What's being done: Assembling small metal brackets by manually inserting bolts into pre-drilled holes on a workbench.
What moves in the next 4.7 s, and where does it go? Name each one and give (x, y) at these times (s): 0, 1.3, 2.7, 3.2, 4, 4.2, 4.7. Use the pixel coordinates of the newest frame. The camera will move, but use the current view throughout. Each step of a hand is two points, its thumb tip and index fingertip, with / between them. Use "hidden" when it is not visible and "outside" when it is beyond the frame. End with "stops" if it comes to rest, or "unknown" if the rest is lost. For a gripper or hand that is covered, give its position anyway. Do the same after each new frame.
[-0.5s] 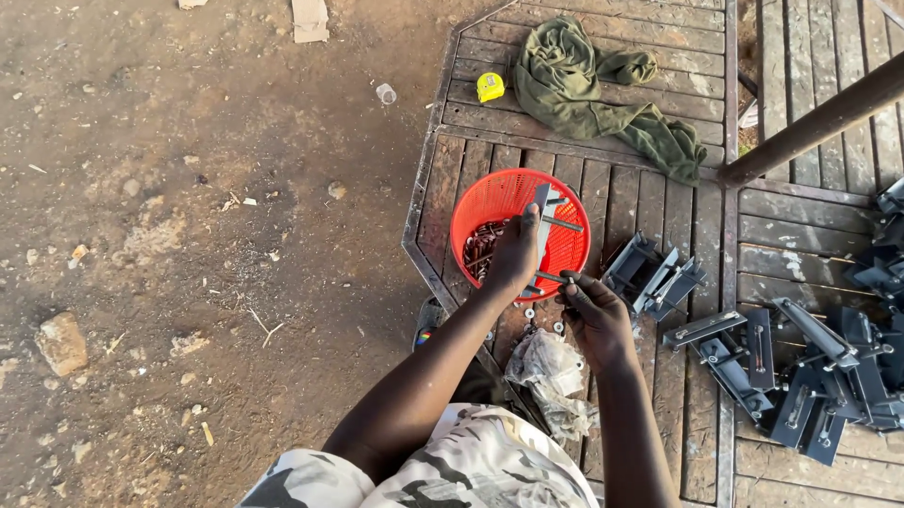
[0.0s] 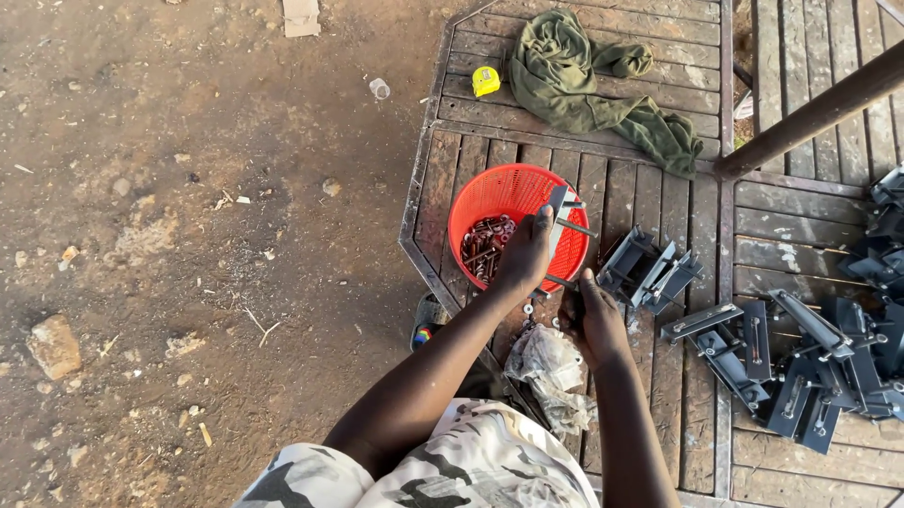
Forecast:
gray metal bracket with bolts: (554, 233) (554, 245) (567, 258) (574, 261) (595, 266) stops
left hand: (547, 207)/(552, 237) (551, 210)/(551, 229) (576, 219)/(567, 233) (580, 236)/(570, 251) (600, 246)/(585, 275) (589, 244)/(579, 274) (591, 245)/(581, 275)
right hand: (588, 269)/(568, 299) (588, 276)/(566, 299) (624, 278)/(603, 270) (620, 282)/(620, 273) (657, 270)/(619, 298) (639, 274)/(623, 276) (648, 271)/(613, 300)

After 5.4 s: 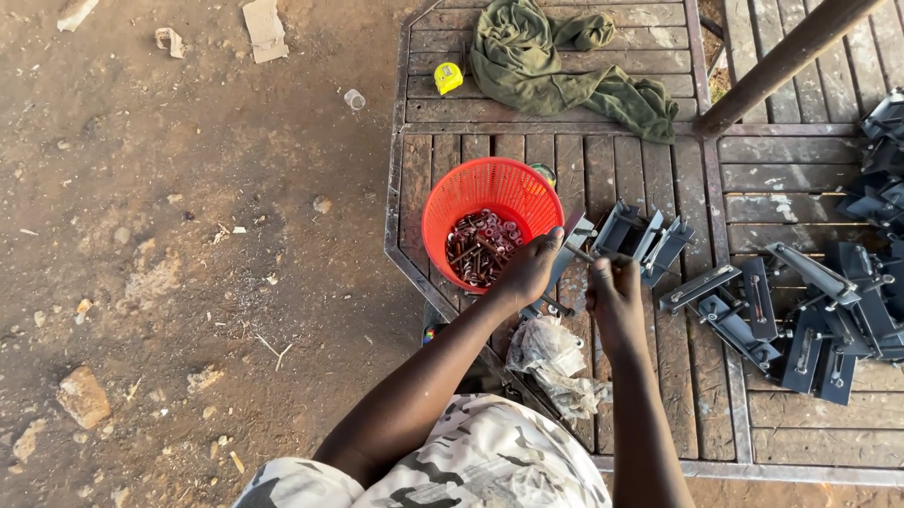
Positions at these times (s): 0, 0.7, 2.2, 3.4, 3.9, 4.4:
gray metal bracket with bolts: (565, 251) (524, 244) (515, 243) (529, 238) stops
left hand: (563, 232)/(563, 256) (516, 218)/(523, 239) (518, 210)/(524, 236) (528, 213)/(521, 236) (531, 213)/(526, 235) (532, 214)/(532, 236)
right hand: (607, 256)/(593, 269) (605, 292)/(589, 284) (575, 296)/(570, 283) (545, 288)/(556, 305) (542, 291)/(553, 304) (540, 304)/(555, 287)

